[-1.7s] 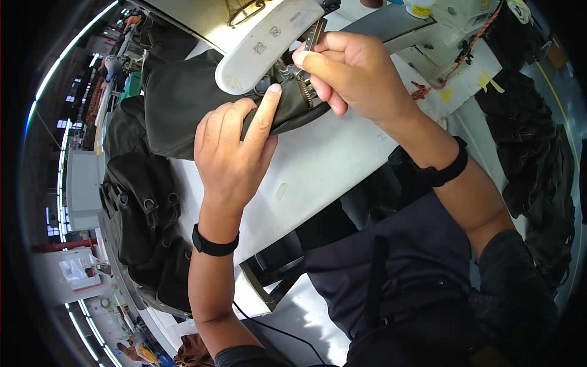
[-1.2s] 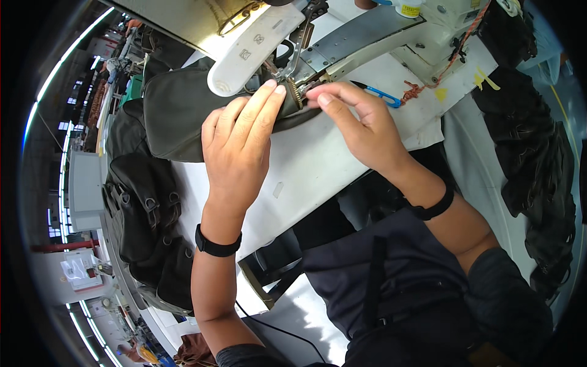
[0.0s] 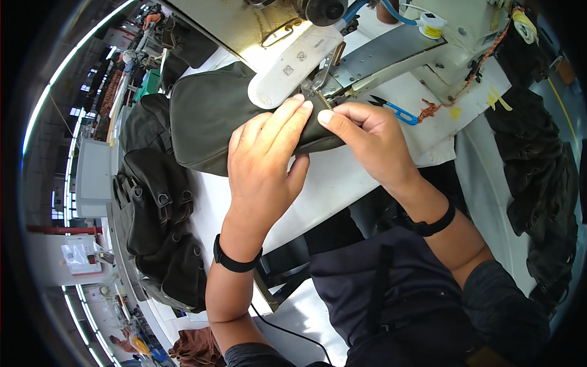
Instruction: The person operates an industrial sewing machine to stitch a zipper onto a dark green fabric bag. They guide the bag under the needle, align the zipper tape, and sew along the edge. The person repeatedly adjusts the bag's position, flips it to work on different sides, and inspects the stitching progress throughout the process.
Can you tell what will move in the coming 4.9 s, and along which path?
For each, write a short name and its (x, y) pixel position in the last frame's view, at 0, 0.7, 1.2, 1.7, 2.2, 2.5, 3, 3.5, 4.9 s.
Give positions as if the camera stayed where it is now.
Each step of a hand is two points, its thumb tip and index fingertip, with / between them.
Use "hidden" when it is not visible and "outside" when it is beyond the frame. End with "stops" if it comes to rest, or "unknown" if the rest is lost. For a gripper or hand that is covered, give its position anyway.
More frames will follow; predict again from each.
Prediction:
dark green zippered fabric bag: (229, 115) (244, 113) (295, 210) (308, 202) (310, 192) (302, 186) (306, 182) (327, 199) (278, 188)
left hand: (293, 154)/(307, 108) (203, 155)/(195, 135) (219, 137)/(218, 129) (294, 103)/(291, 97) (288, 92)/(287, 87) (285, 81)/(287, 71) (300, 68)/(299, 61) (289, 168)/(277, 137) (371, 171)/(381, 139)
right hand: (323, 117)/(320, 126) (319, 105)/(321, 123) (337, 101)/(329, 144) (349, 158)/(360, 183) (350, 167)/(370, 191) (344, 152)/(365, 175) (351, 140)/(368, 164) (377, 190)/(381, 195) (360, 198)/(364, 217)

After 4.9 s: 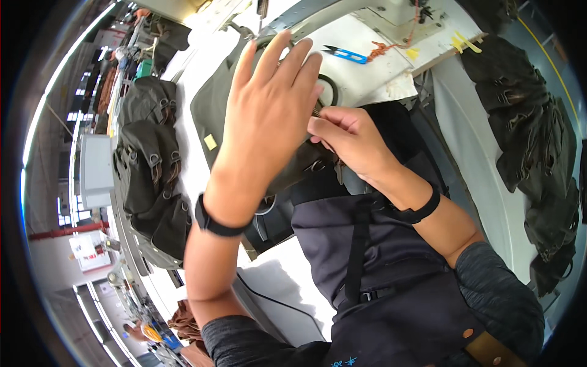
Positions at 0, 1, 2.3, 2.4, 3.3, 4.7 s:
dark green zippered fabric bag: (234, 115) (266, 93) (245, 75) (245, 75) (220, 71) (216, 76)
left hand: (305, 89)/(309, 62) (322, 137)/(285, 95) (295, 92)/(266, 59) (294, 91)/(265, 59) (275, 70)/(258, 55) (256, 61)/(257, 51)
right hand: (306, 121)/(316, 141) (313, 126)/(328, 150) (287, 79)/(297, 101) (287, 78)/(296, 100) (269, 46)/(270, 63) (270, 48)/(267, 61)

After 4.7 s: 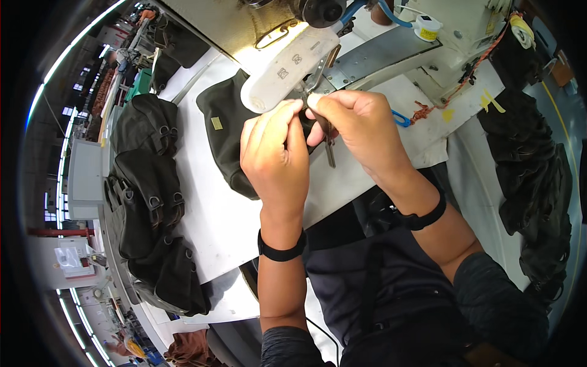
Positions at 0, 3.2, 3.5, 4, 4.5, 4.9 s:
dark green zippered fabric bag: (240, 128) (246, 135) (240, 128) (276, 136) (273, 145) (283, 163)
left hand: (292, 115)/(296, 104) (292, 107)/(293, 101) (295, 106)/(295, 99) (276, 129)/(279, 72) (257, 102)/(276, 83) (280, 104)/(267, 106)

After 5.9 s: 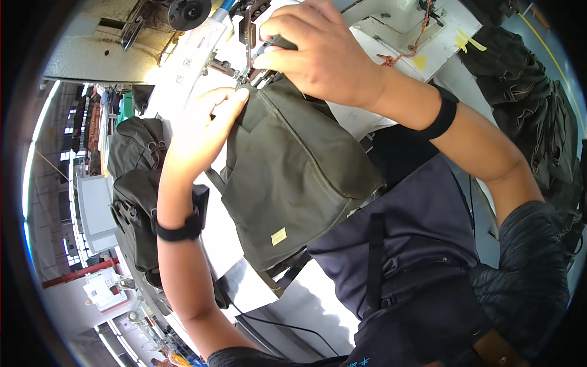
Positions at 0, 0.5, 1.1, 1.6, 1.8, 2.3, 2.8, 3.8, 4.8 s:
dark green zippered fabric bag: (293, 174) (291, 170) (297, 169) (295, 166) (297, 163) (296, 154) (297, 156) (297, 161) (294, 153)
left hand: (244, 101)/(235, 101) (241, 102)/(235, 107) (258, 104)/(265, 104) (244, 98)/(248, 97) (245, 101)/(245, 100) (259, 101)/(256, 75) (256, 96)/(257, 81) (258, 101)/(255, 61) (253, 99)/(243, 74)
right hand: (283, 65)/(279, 52) (286, 106)/(268, 104) (288, 98)/(272, 98) (276, 93)/(273, 98) (273, 89)/(283, 93) (281, 68)/(279, 29) (280, 69)/(266, 57) (287, 78)/(266, 72) (281, 75)/(269, 72)

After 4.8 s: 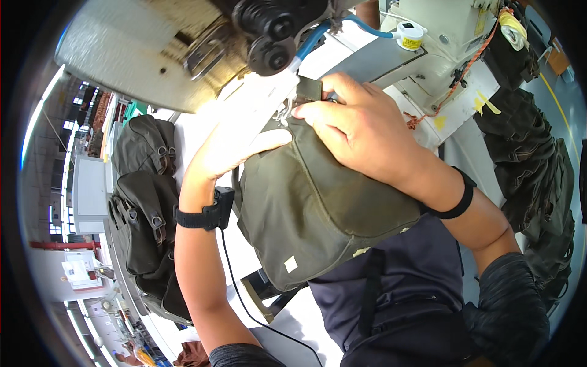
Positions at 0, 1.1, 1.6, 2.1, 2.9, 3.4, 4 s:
dark green zippered fabric bag: (316, 197) (315, 203) (307, 200) (276, 165) (244, 167) (251, 174) (256, 177)
left hand: (283, 136)/(276, 107) (286, 134)/(270, 124) (281, 130)/(262, 125) (282, 232)/(276, 166) (246, 205)/(240, 171) (270, 210)/(227, 170) (311, 194)/(283, 140)
right hand: (318, 122)/(307, 116) (319, 121)/(303, 113) (316, 131)/(308, 116) (294, 160)/(280, 152) (267, 193)/(260, 167) (304, 159)/(295, 167) (307, 151)/(305, 159)

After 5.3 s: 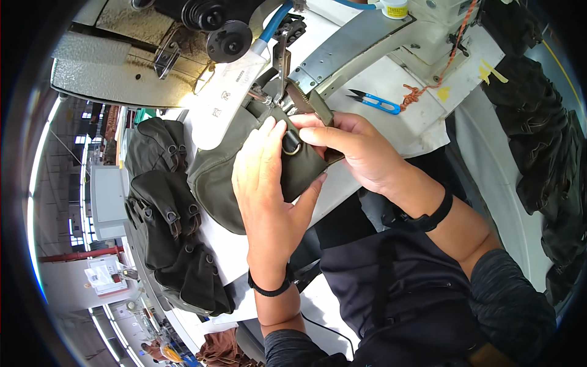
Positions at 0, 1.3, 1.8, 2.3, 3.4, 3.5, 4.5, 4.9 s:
dark green zippered fabric bag: (252, 165) (247, 155) (243, 147) (240, 146) (238, 146) (238, 147) (229, 139) (231, 136)
left hand: (314, 179)/(280, 126) (289, 136)/(279, 137) (281, 134)/(277, 136) (271, 122)/(267, 121) (292, 155)/(285, 131) (291, 155)/(285, 130) (285, 154)/(278, 116) (282, 153)/(278, 115)
right hand: (305, 130)/(286, 127) (304, 138)/(298, 142) (299, 128)/(298, 140) (293, 123)/(295, 132) (301, 133)/(314, 147) (301, 133)/(314, 148) (297, 98)/(321, 122) (312, 86)/(314, 74)

